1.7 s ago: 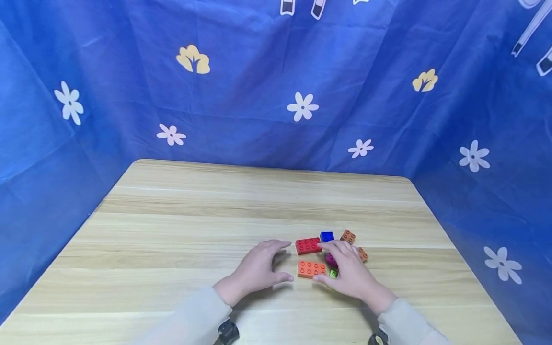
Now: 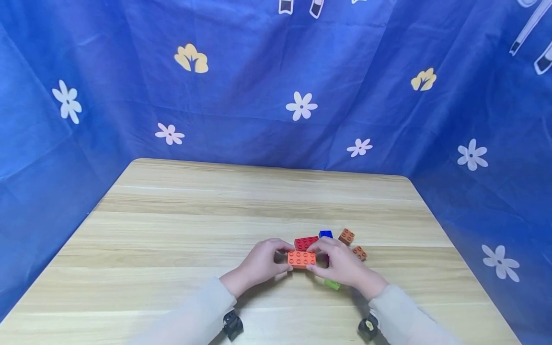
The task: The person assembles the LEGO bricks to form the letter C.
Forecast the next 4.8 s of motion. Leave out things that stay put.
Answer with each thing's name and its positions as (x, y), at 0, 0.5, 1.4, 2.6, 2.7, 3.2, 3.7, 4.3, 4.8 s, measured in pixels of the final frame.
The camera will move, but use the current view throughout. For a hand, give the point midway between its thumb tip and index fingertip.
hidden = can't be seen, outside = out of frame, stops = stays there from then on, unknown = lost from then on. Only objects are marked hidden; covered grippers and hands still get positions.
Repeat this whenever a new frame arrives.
long orange brick: (302, 259) (281, 253) (265, 253) stops
left hand: (279, 260) (258, 254) (242, 255) (242, 258) stops
right hand: (293, 262) (272, 254) (256, 253) (265, 248) (271, 246) (303, 252) (314, 272) (317, 283) (313, 279)

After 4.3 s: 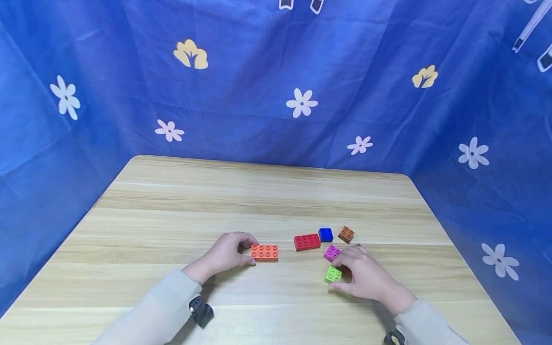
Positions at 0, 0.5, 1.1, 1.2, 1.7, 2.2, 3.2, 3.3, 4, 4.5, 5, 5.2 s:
lime green square brick: (333, 275) (330, 273) (313, 264) (308, 262) (288, 252) (279, 248) stops
right hand: (316, 280) (312, 276) (294, 267) (290, 265) (269, 254) (261, 250) (260, 249) (261, 248) (298, 244) (327, 258) (338, 269) (338, 272)

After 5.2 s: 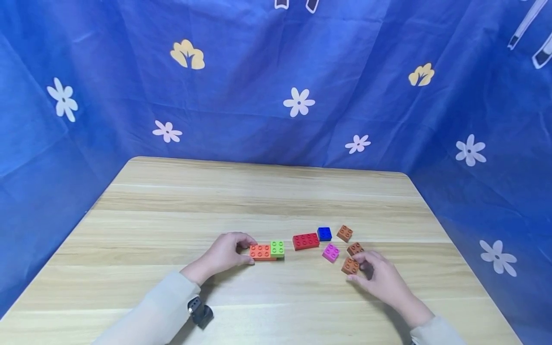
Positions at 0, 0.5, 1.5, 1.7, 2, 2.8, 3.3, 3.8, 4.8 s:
brown square brick: (350, 266) (349, 264) (290, 239) (280, 240) (265, 243) (252, 248) stops
right hand: (337, 271) (337, 268) (276, 243) (264, 242) (251, 244) (237, 250) stops

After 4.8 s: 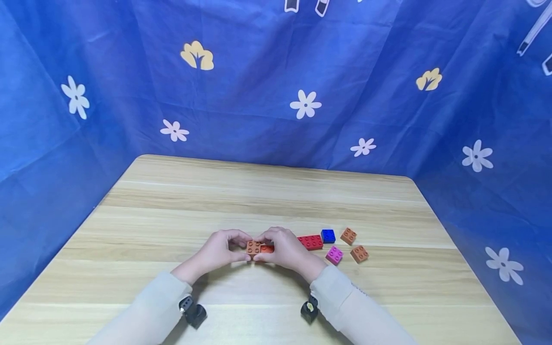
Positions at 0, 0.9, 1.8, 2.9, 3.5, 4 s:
magenta square brick: (335, 255) (335, 255) (335, 254) (330, 249) (303, 244) (271, 241)
right hand: (238, 251) (265, 243) (317, 253) (315, 252) (287, 247) (254, 243)

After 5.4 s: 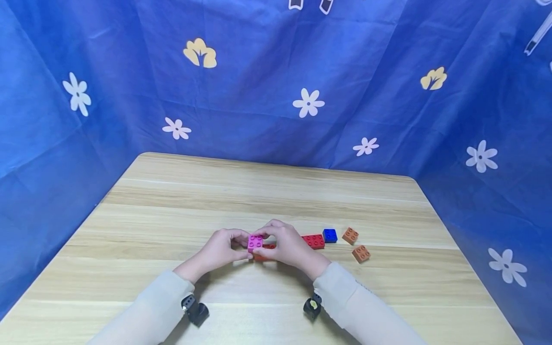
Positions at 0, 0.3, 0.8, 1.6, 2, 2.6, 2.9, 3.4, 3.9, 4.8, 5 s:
brown square brick: (361, 254) (361, 254) (361, 254) (361, 254) (361, 254) (361, 254) (361, 254) (361, 253) (359, 247) (299, 238) (285, 238)
right hand: (238, 245) (238, 245) (239, 245) (268, 238) (298, 238) (335, 245) (344, 251) (347, 255) (343, 250) (281, 240) (267, 239)

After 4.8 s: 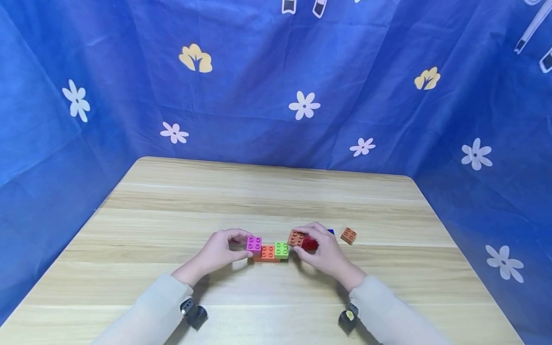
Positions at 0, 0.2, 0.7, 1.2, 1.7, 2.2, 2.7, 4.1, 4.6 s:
brown square brick: (296, 239) (283, 239) (260, 238) (254, 241) stops
right hand: (279, 241) (266, 241) (243, 241) (238, 243) (240, 242) (239, 241) (239, 242) (248, 241) (282, 232)

